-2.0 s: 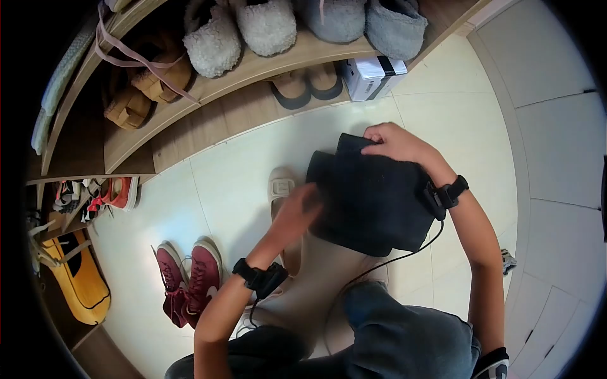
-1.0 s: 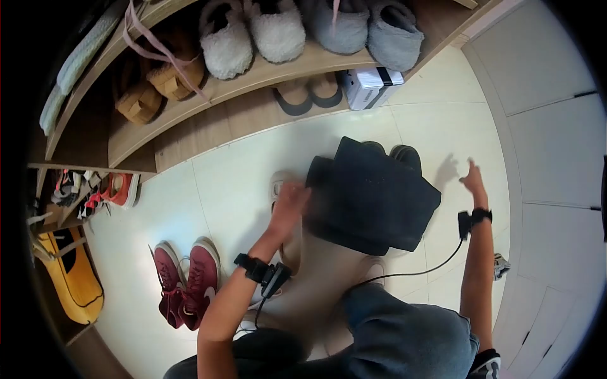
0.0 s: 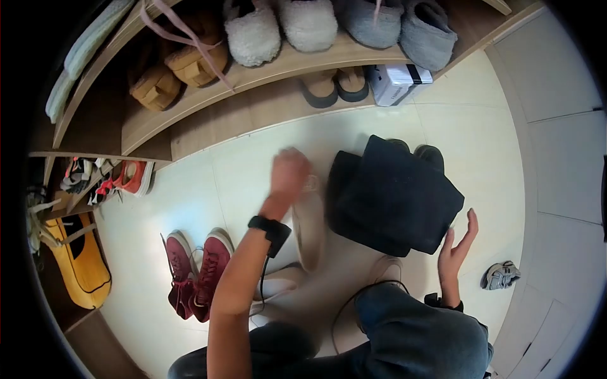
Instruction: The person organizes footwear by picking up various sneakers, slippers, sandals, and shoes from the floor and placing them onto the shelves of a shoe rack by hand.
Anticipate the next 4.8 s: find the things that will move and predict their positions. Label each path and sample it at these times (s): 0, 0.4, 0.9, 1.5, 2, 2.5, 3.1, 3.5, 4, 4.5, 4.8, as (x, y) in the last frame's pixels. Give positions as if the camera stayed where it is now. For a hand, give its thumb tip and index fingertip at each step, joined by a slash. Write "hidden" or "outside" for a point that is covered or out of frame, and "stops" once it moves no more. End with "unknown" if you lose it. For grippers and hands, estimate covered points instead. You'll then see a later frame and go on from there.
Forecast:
pair of black boots: (394, 197) (396, 196) (396, 196) (397, 193) (412, 198) (314, 190) (211, 163) (230, 137) (242, 119) (242, 118) (236, 117)
left hand: (305, 166)/(305, 163) (250, 193)/(244, 177) (386, 257)/(390, 239) (391, 238)/(395, 223) (418, 258)/(411, 240) (377, 225)/(366, 205) (254, 177)/(237, 162) (270, 161)/(250, 137) (256, 130)/(239, 111) (253, 123)/(245, 110) (262, 111)/(250, 111)
right hand: (451, 229)/(471, 212) (401, 253)/(435, 228) (403, 246)/(447, 226) (416, 238)/(448, 220) (455, 230)/(458, 212) (370, 216)/(323, 184) (237, 160)/(195, 142) (268, 132)/(228, 117) (278, 145)/(266, 116) (268, 122)/(281, 102) (273, 100)/(284, 85)

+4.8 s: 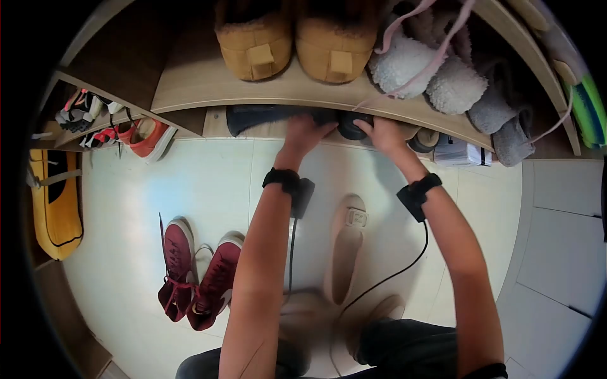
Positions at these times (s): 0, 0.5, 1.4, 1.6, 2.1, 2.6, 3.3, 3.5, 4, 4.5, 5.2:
pair of black boots: (299, 117) (316, 110) stops
grey running sneaker: (471, 333) (471, 333) (471, 333) (471, 333) (476, 327) (481, 321) (472, 312) (450, 300) (422, 275) stops
left hand: (337, 127)/(317, 118) (306, 158)/(309, 152) (318, 207)/(316, 192) (360, 192)/(353, 175) (255, 140)/(250, 110) (274, 106)/(262, 93) (339, 189)/(328, 176) (418, 256)/(424, 249) (424, 279)/(442, 277) (366, 225)/(380, 213) (370, 254)/(381, 249)
right hand: (353, 121)/(366, 109) (367, 172)/(368, 160) (464, 246)/(463, 235) (471, 268)/(471, 260) (414, 236)/(409, 228) (485, 324)/(486, 322) (460, 306)/(468, 314) (446, 318)/(454, 313) outside outside (476, 289)/(490, 278)

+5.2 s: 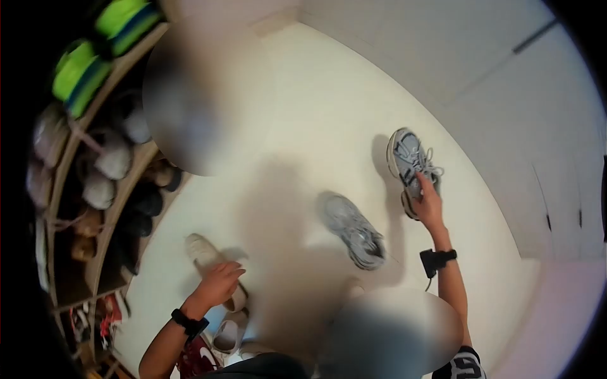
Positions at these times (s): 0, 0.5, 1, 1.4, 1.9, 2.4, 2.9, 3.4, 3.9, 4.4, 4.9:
grey running sneaker: (352, 229) (302, 225) (311, 241) (312, 241) (276, 288) (135, 364) hidden hidden hidden hidden hidden
grey running sneaker: (413, 172) (348, 228) (341, 222) (328, 208) (301, 230) (99, 323) hidden hidden hidden hidden hidden
left hand: (234, 284)/(242, 272) (258, 276)/(269, 262) (291, 259)/(299, 235) (288, 260)/(301, 241) (235, 317)/(229, 293) outside/(123, 369) unknown
right hand: (417, 200)/(421, 174) (316, 257)/(307, 236) (347, 258)/(361, 238) (340, 241)/(344, 222) (311, 264)/(315, 242) (131, 359)/(115, 344) unknown

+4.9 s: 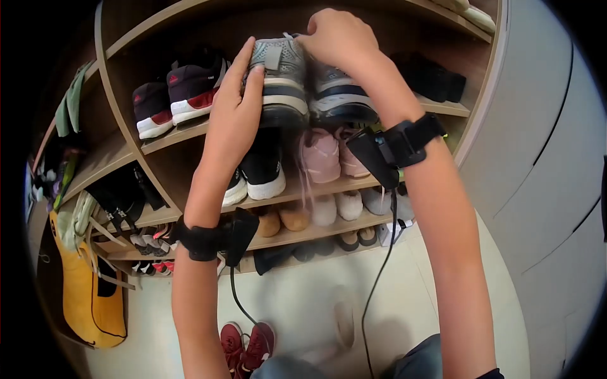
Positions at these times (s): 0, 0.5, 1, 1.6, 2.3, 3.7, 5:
grey running sneaker: (277, 81) (280, 70) (283, 65) hidden hidden hidden hidden
grey running sneaker: (340, 90) (337, 80) (330, 71) hidden hidden hidden hidden
beige flat shoe: (343, 324) (343, 324) (343, 324) (343, 324) (331, 304) (250, 275) hidden
beige flat shoe: (308, 354) (308, 354) (308, 354) (308, 354) (317, 335) (255, 297) (251, 264)
left hand: (264, 67)/(251, 44) (294, 81)/(254, 47) (289, 70)/(259, 47) (296, 375)/(298, 362) (306, 351)/(311, 345) (241, 362)/(231, 360) (241, 361)/(234, 356)
right hand: (305, 39)/(315, 33) outside/(337, 0) (341, 62)/(357, 37) (361, 328)/(349, 319) (360, 323)/(357, 320) (271, 295)/(276, 294) (255, 251)/(257, 247)

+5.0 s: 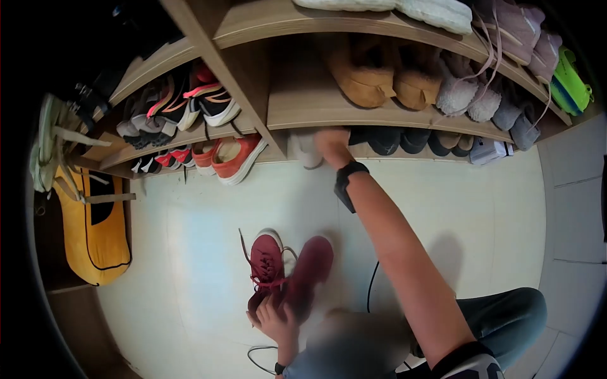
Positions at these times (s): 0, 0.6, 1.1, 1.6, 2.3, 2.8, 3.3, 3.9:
pair of red high-top sneakers: (287, 277) (288, 276) (289, 274) (291, 274) (300, 264) (365, 246) (372, 248) (349, 235)
left hand: (285, 305)/(273, 297) (286, 304)/(274, 296) (285, 304)/(275, 297) (285, 304)/(274, 297) (299, 292)/(283, 282) (356, 275)/(359, 249) (354, 266)/(353, 245) (323, 277)/(318, 270)
right hand: (314, 130)/(317, 125) (299, 125)/(303, 110) (363, 147)/(372, 142) (388, 151)/(390, 153) (447, 232)/(447, 230) (469, 240)/(469, 239) (457, 246)/(454, 244) (452, 246)/(450, 243)

